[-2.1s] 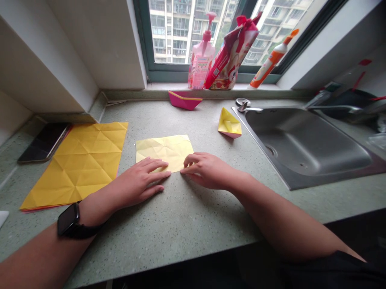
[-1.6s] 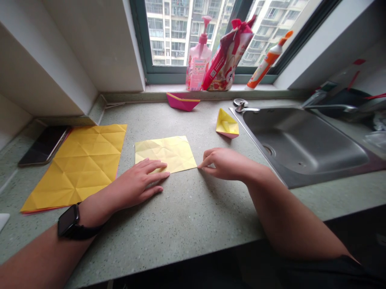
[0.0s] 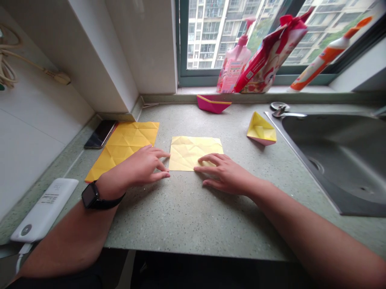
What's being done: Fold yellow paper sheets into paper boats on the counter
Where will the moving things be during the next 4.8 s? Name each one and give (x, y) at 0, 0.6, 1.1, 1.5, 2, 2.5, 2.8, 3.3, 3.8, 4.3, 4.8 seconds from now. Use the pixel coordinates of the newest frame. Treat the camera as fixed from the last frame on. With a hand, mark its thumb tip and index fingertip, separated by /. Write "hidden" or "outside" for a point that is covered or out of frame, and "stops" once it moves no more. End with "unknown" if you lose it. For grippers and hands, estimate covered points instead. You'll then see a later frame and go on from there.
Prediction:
pale yellow paper sheet: (196, 153) (197, 149) (193, 158) (192, 160) (192, 160) (192, 138) (194, 154) (199, 157) (208, 167) (198, 161) (197, 157)
left hand: (169, 176)/(167, 177) (185, 172)/(187, 165) (184, 178)/(187, 166) (185, 178)/(187, 175) (187, 176)/(186, 178) (170, 148)/(168, 147) (171, 140)/(166, 143) (183, 155)/(175, 151) (178, 157)/(176, 158) (177, 166)/(182, 168) (182, 165)/(175, 170)
right hand: (203, 183)/(193, 172) (202, 186)/(191, 166) (219, 159)/(206, 156) (225, 161)/(208, 159) (220, 160)/(207, 159) (223, 159)/(213, 141) (214, 159)/(207, 149) (213, 154)/(211, 156) (221, 156)/(220, 153) (216, 168)/(207, 169) (211, 163)/(219, 171)

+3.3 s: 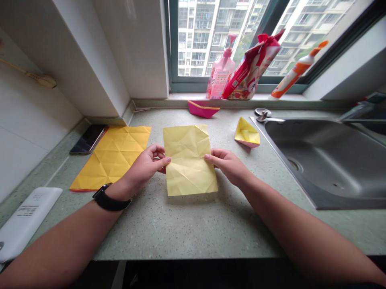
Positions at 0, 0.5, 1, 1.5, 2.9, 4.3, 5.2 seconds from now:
pale yellow paper sheet: (189, 161) (198, 170) (190, 164) (188, 161) stops
left hand: (174, 159)/(167, 155) (168, 161)/(167, 162) (169, 169)/(174, 172) (174, 169)/(166, 174) (178, 178)/(181, 171) (178, 189)/(187, 178) (177, 188)/(186, 178)
right hand: (203, 157)/(201, 160) (210, 159)/(209, 156) (206, 171)/(198, 172) (202, 166)/(209, 173) (194, 182)/(188, 176) (207, 170)/(200, 171) (218, 164)/(217, 170)

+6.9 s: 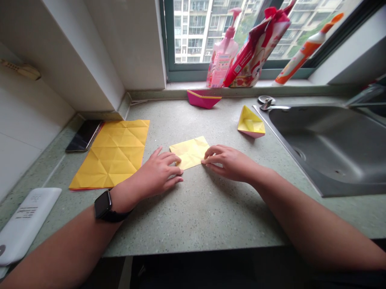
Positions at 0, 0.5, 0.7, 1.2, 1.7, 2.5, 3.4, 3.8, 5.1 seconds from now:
pale yellow paper sheet: (190, 153) (190, 153) (190, 152) (190, 153) (191, 153) (183, 150) (175, 140) (184, 157) (186, 155)
left hand: (181, 179)/(180, 178) (178, 177)/(176, 179) (178, 176)/(176, 179) (178, 176)/(176, 179) (179, 171)/(174, 175) (165, 155)/(166, 143) (173, 159)/(177, 149) (183, 180)/(189, 160) (184, 184)/(192, 173)
right hand: (206, 165)/(202, 167) (205, 165)/(203, 167) (207, 167)/(202, 168) (209, 165)/(205, 168) (215, 161)/(214, 166) (208, 162)/(199, 159) (208, 153)/(205, 129) (203, 167)/(192, 163) (205, 157)/(202, 160)

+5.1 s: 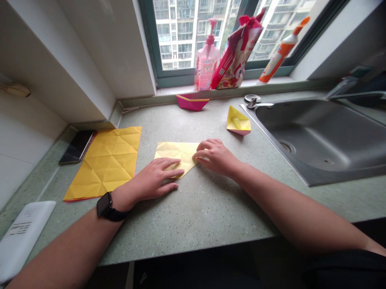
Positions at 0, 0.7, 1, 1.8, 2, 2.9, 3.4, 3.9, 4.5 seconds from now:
left hand: (178, 186)/(185, 175) (179, 189)/(186, 174) (178, 190)/(185, 177) (177, 195)/(183, 181) (178, 194)/(183, 181) (177, 197)/(186, 181) (167, 173)/(180, 164) (165, 164)/(167, 148) (170, 166)/(169, 152)
right hand: (197, 158)/(195, 161) (191, 177)/(185, 177) (192, 185)/(183, 181) (198, 165)/(196, 166) (200, 159)/(199, 162) (195, 166)/(188, 167) (198, 167)/(192, 169) (198, 172)/(192, 175) (193, 184)/(181, 177)

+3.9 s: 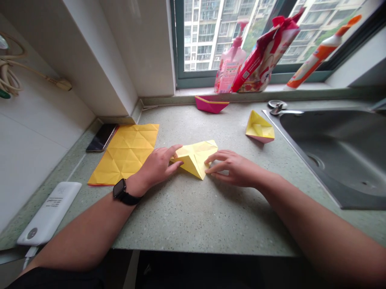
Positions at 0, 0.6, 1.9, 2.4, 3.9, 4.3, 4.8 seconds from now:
left hand: (179, 162)/(182, 148) (183, 165)/(184, 151) (193, 189)/(199, 177) (190, 181)/(194, 172) (177, 165)/(177, 161) (177, 161)/(176, 155) (193, 192)/(200, 176)
right hand: (212, 175)/(206, 177) (205, 187)/(194, 178) (206, 180)/(197, 173) (205, 179)/(198, 174) (207, 177)/(204, 178) stops

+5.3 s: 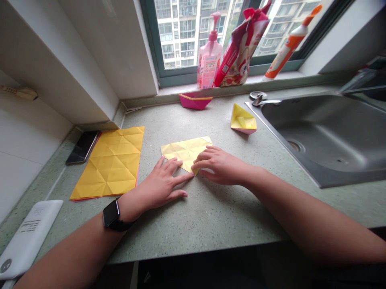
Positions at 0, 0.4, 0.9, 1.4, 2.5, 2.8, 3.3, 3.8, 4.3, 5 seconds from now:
pale yellow paper sheet: (187, 153) (187, 159) (188, 158) (192, 167) (186, 165) (186, 166) (186, 167) (186, 167) (185, 165) (187, 164)
left hand: (187, 195)/(192, 175) (182, 181)/(183, 171) (178, 175)/(184, 174) (178, 174)/(181, 164) (176, 177)/(180, 177) (173, 175)/(174, 179) (173, 168)/(172, 171) (173, 168)/(174, 165) (182, 180)/(188, 174) (182, 182)/(187, 173)
right hand: (200, 172)/(194, 175) (197, 180)/(189, 181) (199, 172)/(191, 170) (201, 166)/(190, 167) (199, 173)/(192, 168) (199, 169)/(192, 170) (203, 162)/(189, 157) (200, 161)/(196, 166) (198, 173)/(187, 172) (199, 169)/(197, 171)

